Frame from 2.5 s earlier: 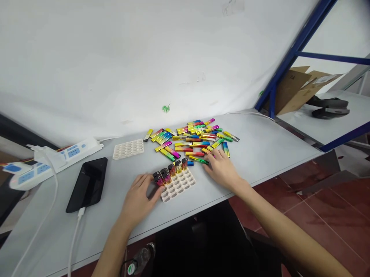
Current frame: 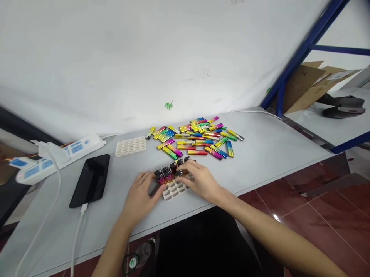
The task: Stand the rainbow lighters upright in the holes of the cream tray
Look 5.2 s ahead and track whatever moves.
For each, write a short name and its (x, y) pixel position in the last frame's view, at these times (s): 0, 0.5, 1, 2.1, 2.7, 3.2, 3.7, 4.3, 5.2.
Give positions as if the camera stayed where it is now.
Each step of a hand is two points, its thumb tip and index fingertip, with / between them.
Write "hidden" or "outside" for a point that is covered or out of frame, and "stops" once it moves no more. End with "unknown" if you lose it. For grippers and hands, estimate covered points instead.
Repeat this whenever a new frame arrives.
red rainbow lighter: (197, 152) (197, 152) (202, 154) (213, 156) (213, 156) (212, 156) (188, 168) (182, 168) (182, 169)
right hand: (176, 180)/(176, 172) (190, 164)/(195, 168) (205, 153)/(209, 151) (213, 145)/(213, 163) (214, 146)/(213, 163) (214, 146)/(209, 162) (186, 174)/(188, 168) (182, 174)/(188, 169) (221, 140)/(223, 145)

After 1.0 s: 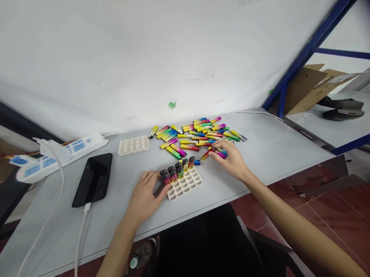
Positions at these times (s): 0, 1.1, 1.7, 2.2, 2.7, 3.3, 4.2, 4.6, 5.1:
red rainbow lighter: (206, 154) (217, 156) (217, 156) (216, 156) (194, 168) (187, 168) stops
magenta rainbow lighter: (219, 152) (219, 152) (219, 152) (219, 152) (219, 152) (219, 152) (225, 153) (211, 147) (209, 148)
right hand: (210, 153)/(213, 152) (217, 145)/(217, 163) (218, 146)/(217, 163) (219, 146)/(213, 162) (192, 174)/(193, 168) (187, 173)/(192, 169) (227, 140)/(227, 145) (211, 134)/(204, 147) (211, 137)/(206, 151)

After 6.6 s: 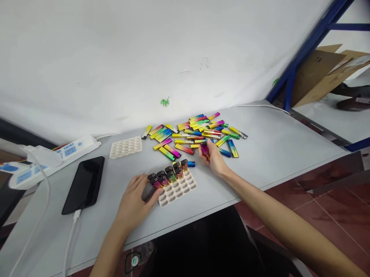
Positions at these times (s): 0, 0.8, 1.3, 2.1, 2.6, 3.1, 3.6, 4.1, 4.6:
magenta rainbow lighter: (205, 150) (187, 169) stops
blue rainbow lighter: (191, 164) hidden hidden (210, 151) (206, 144) (206, 156) (208, 156) (209, 154) (186, 176)
left hand: (159, 188)/(155, 183) (159, 188)/(153, 187) (159, 188)/(154, 186) (159, 188)/(154, 182) (158, 188)/(154, 181) (158, 189)/(155, 180) (159, 189)/(155, 181) (159, 188)/(154, 183) (151, 193)/(154, 178)
right hand: (207, 139)/(201, 156) (188, 172)/(187, 164) (195, 167)/(193, 160) (208, 140)/(207, 142) (204, 145)/(201, 143) (205, 147)/(209, 164) (207, 146)/(210, 163) (210, 144)/(206, 159) (185, 182)/(184, 174)

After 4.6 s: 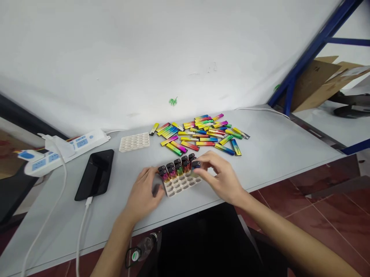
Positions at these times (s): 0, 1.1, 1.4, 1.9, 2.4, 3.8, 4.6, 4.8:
blue rainbow lighter: (195, 165) (165, 179) stops
blue rainbow lighter: (224, 149) (224, 149) (229, 154) (223, 153) (221, 157) (226, 160) (175, 178) (175, 178)
left hand: (159, 184)/(161, 171) (169, 183)/(162, 177) (169, 183)/(162, 177) (169, 182)/(161, 177) (169, 182)/(160, 179) (170, 183)/(161, 178) (170, 184)/(164, 177) (170, 185)/(164, 177)
right hand: (195, 171)/(193, 164) (229, 154)/(230, 151) (229, 150)/(229, 149) (227, 143)/(219, 154) (224, 149)/(219, 159) (226, 150)/(227, 167) (175, 182)/(174, 176) (175, 182)/(173, 175)

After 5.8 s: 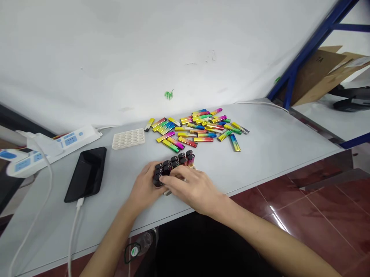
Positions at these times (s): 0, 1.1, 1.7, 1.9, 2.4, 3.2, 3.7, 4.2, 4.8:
blue rainbow lighter: (235, 142) (235, 142) (235, 142) (234, 140) (214, 143) (207, 147) (208, 151) stops
left hand: (168, 181)/(165, 167) (173, 180)/(164, 160) (173, 179)/(166, 162) (173, 178)/(165, 162) (173, 178)/(165, 164) stops
right hand: (172, 183)/(161, 179) (179, 178)/(174, 167) (232, 148)/(241, 144) (234, 143)/(238, 141) (213, 145)/(211, 140) (201, 147)/(204, 144) (205, 143)/(214, 159) (207, 142)/(215, 158) (208, 142)/(204, 156)

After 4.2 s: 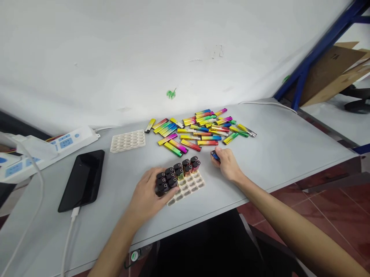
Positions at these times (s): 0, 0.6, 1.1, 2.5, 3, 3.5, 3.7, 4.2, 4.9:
blue rainbow lighter: (215, 156) (214, 155) (198, 174) (181, 180) stops
red rainbow lighter: (208, 142) (208, 142) (208, 142) (205, 141) (214, 145) (215, 144) (216, 148) (218, 149) (217, 159)
left hand: (175, 186)/(167, 172) (176, 186)/(167, 173) (176, 187)/(168, 174) (176, 188)/(165, 163) (175, 189)/(166, 165) (175, 187)/(168, 166) stops
right hand: (214, 147)/(221, 164) (214, 147)/(209, 161) (197, 181)/(196, 170) (200, 151)/(203, 148) (216, 136)/(206, 143) (214, 138)/(210, 149) (215, 136)/(217, 155) (217, 136)/(218, 155) (211, 164)/(214, 162)

